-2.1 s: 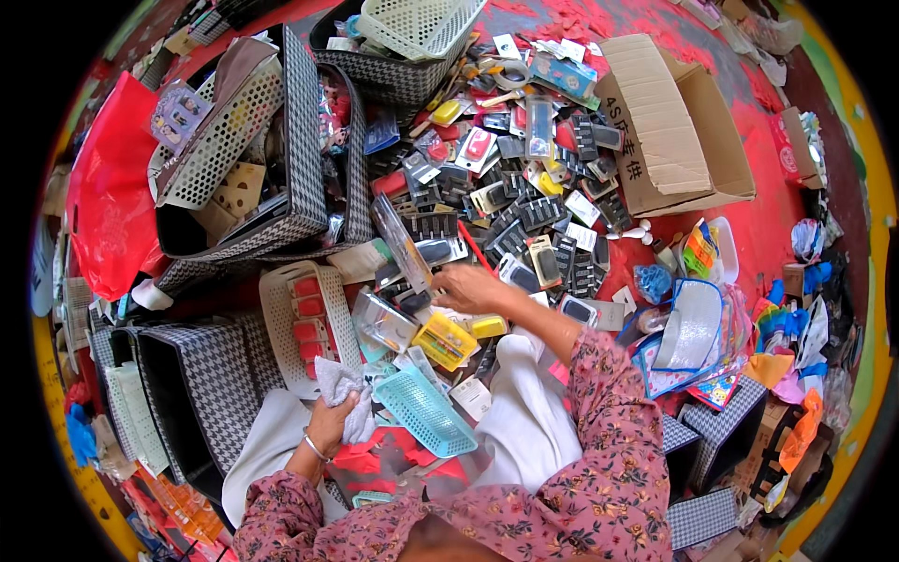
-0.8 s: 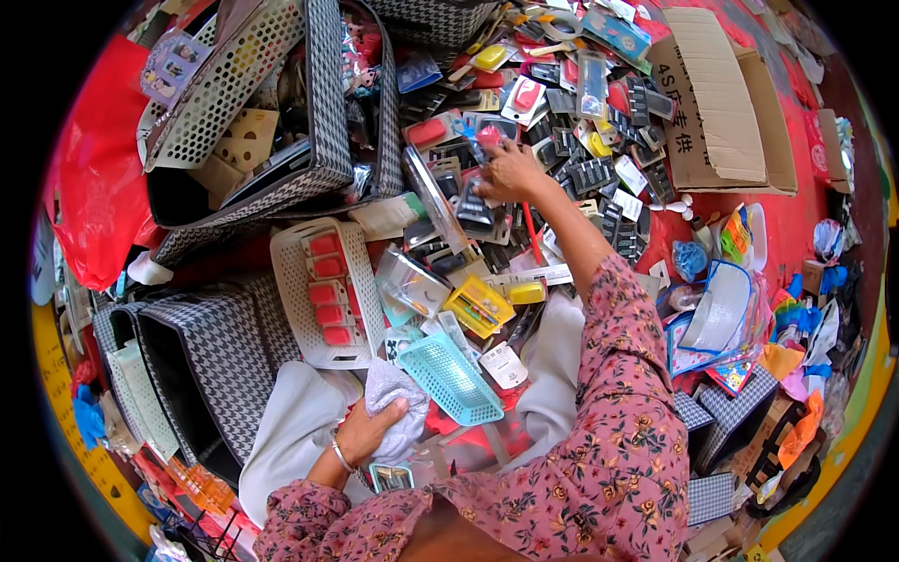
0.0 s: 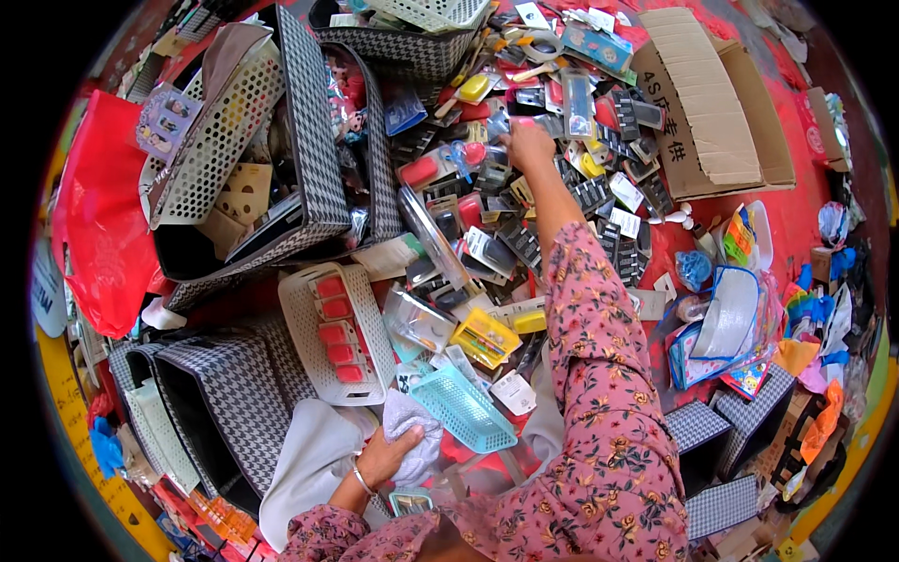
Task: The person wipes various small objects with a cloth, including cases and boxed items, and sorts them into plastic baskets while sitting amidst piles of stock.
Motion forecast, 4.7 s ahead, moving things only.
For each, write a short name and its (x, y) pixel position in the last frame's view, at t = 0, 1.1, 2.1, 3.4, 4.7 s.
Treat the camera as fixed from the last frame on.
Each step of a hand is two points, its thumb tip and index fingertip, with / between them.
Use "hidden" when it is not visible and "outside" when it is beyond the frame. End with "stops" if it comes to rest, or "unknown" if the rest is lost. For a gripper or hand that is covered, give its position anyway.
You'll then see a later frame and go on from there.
pale grey cloth: (413, 430) (417, 431) (423, 433) (427, 430) (434, 432)
red case in blister pack: (420, 171) (409, 185) (436, 189) (576, 214) (448, 328)
left hand: (419, 430)/(424, 421) (423, 430)/(428, 424) (429, 433)/(431, 427) (436, 434)/(436, 424) (445, 440)/(440, 428)
right hand: (505, 138)/(516, 129) (420, 186)/(410, 170) (434, 186)/(431, 174) (564, 223)/(582, 201) (493, 276)/(492, 269)

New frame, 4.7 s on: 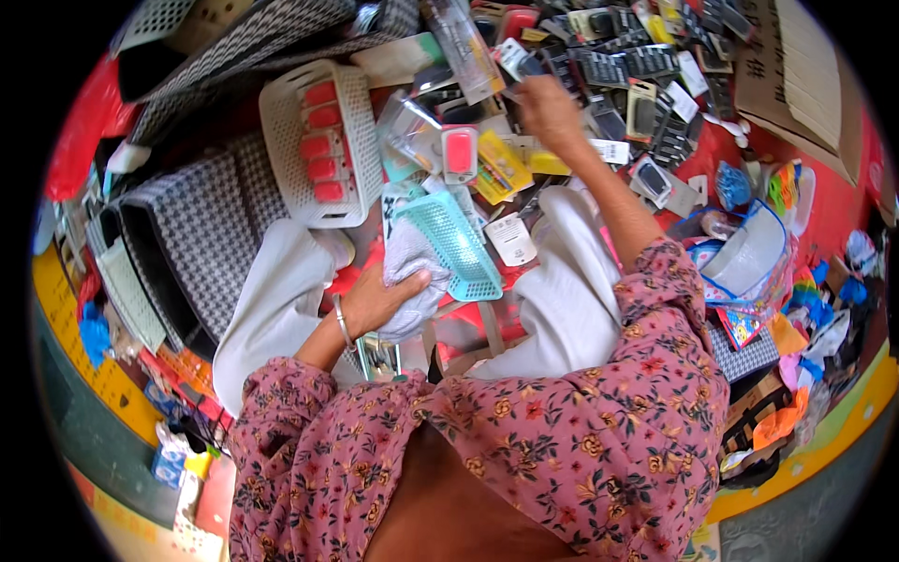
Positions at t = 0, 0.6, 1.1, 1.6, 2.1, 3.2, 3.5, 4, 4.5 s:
pale grey cloth: (413, 270) (414, 280) (414, 279) (415, 282) (418, 279) (415, 287) (412, 287) (410, 290) (420, 288)
red case in blister pack: hidden (615, 62) (511, 103) (457, 159) stops
red case in blister pack: (518, 24) (518, 24) (518, 24) (509, 27) (582, 28) (427, 114) stops
red case in blister pack: hidden hidden hidden hidden hidden outside outside (538, 21) (408, 160)
right hand: (517, 101)/(517, 94) (630, 70)/(636, 65) (525, 112)/(534, 84) (513, 31)/(512, 23) (611, 26)/(605, 29) outside outside (568, 22)/(575, 24) (521, 43)/(515, 34)

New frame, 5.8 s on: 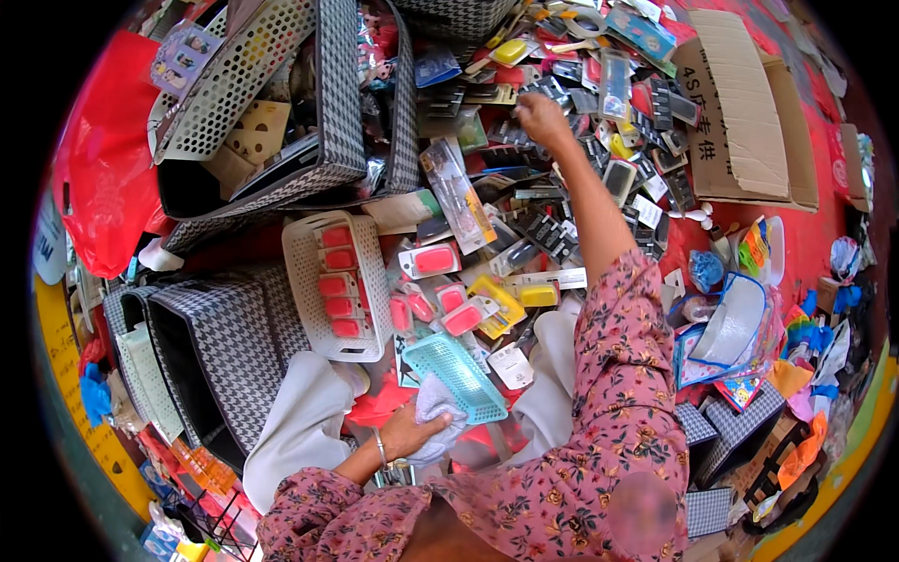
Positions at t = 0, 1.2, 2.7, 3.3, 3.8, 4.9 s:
pale grey cloth: (440, 413) (421, 406) (437, 405) (433, 405) (433, 400) (430, 395)
clear box with blue contents: (614, 86) (614, 86) (621, 83) (578, 107) (591, 108) (591, 108)
left hand: (447, 418)/(443, 408) (430, 409)/(427, 402) (447, 408)/(441, 400) (443, 408)/(438, 401) (445, 403)/(440, 396) (439, 394)/(436, 390)
right hand: (516, 109)/(519, 101) (502, 117)/(507, 117) (609, 106)/(634, 90) (569, 166)/(553, 143) (590, 89)/(600, 83) (622, 105)/(627, 95)

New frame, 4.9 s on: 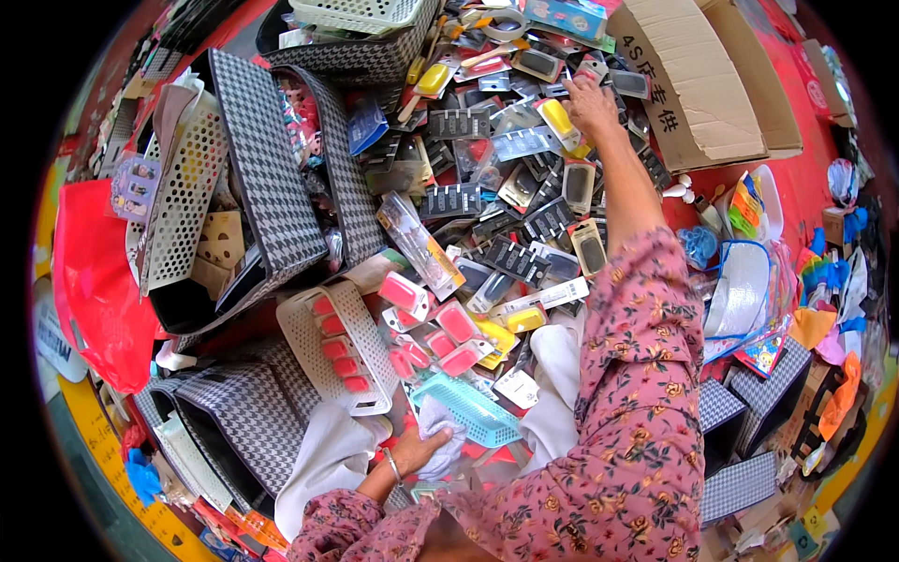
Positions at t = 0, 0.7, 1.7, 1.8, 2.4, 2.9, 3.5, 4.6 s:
red case in blister pack: hidden (572, 96) (443, 288) (435, 301) (435, 301) hidden hidden hidden
card of black hair clips: hidden hidden (519, 161) (519, 161) (514, 164) (438, 317) stops
right hand: (564, 100)/(567, 86) (566, 111)/(571, 108) (486, 240)/(486, 237) (478, 238)/(480, 234) (511, 139)/(518, 133) (505, 124)/(504, 121) (531, 118)/(532, 112) (437, 197)/(433, 212)

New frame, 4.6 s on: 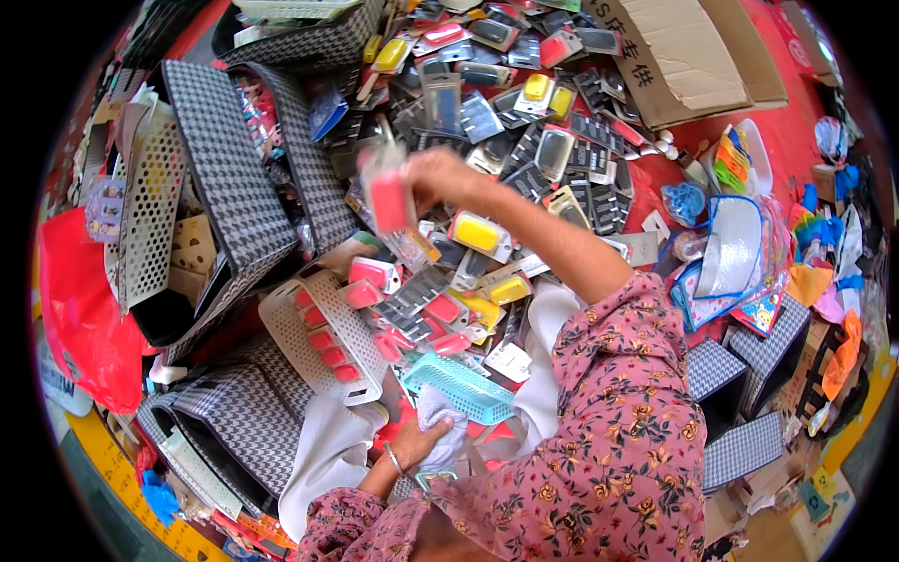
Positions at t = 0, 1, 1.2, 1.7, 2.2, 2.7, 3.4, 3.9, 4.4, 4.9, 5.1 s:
pale grey cloth: (441, 424) (444, 424) (442, 422) (447, 423) (442, 418) (435, 417) (462, 451) (417, 421) (374, 443) (384, 390) (375, 348)
red case in blister pack: (556, 49) (556, 49) (556, 49) (556, 49) (554, 50) (552, 51) (461, 241) (406, 354) (419, 352) (378, 342) (368, 343)
red case in blister pack: (627, 132) (616, 128) (620, 125) (490, 218) (457, 230) (457, 230) hidden hidden hidden hidden hidden
left hand: (449, 422)/(445, 414) (450, 422)/(448, 420) (449, 419)/(448, 416) (455, 422)/(452, 416) (450, 417)/(449, 410) (442, 418)/(439, 413) (474, 467)/(467, 452) (435, 440)/(399, 400) (368, 447)/(369, 426) (398, 405)/(382, 374) (387, 361)/(342, 313)
right hand: (400, 169)/(399, 185) (625, 128)/(627, 124) (621, 128)/(622, 130) (512, 193)/(504, 195) (559, 61)/(561, 47) (557, 53)/(564, 46) (486, 231)/(484, 226) (409, 348)/(407, 335) (429, 343)/(411, 323) (375, 331)/(373, 325) (353, 322)/(352, 317)

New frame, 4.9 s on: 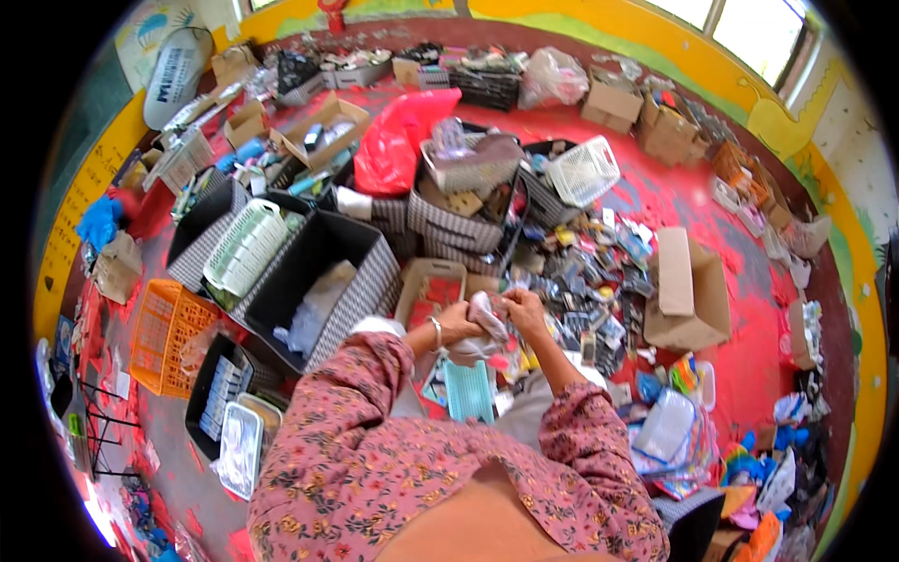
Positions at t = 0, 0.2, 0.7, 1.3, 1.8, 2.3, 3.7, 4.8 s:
pale grey cloth: (483, 325) (481, 315) (497, 318) (503, 292) (511, 295) (513, 268) (499, 311) (499, 264)
red case in blister pack: (500, 305) (499, 300) (497, 286) (494, 268) (481, 276) (500, 312) (463, 262) (483, 294)
left hand: (488, 334)/(486, 320) (489, 320)/(478, 290) (503, 313)/(509, 308) (502, 277)/(511, 276) (475, 255)/(495, 259) (498, 272)/(524, 298) (438, 250)/(455, 248) (492, 276)/(502, 281)
right hand: (503, 300)/(501, 299) (498, 288)/(497, 287) (514, 280)/(511, 283) (504, 294)/(509, 269) (523, 298)/(521, 289) (520, 273)/(524, 267) (500, 287)/(503, 299) (494, 274)/(503, 280)

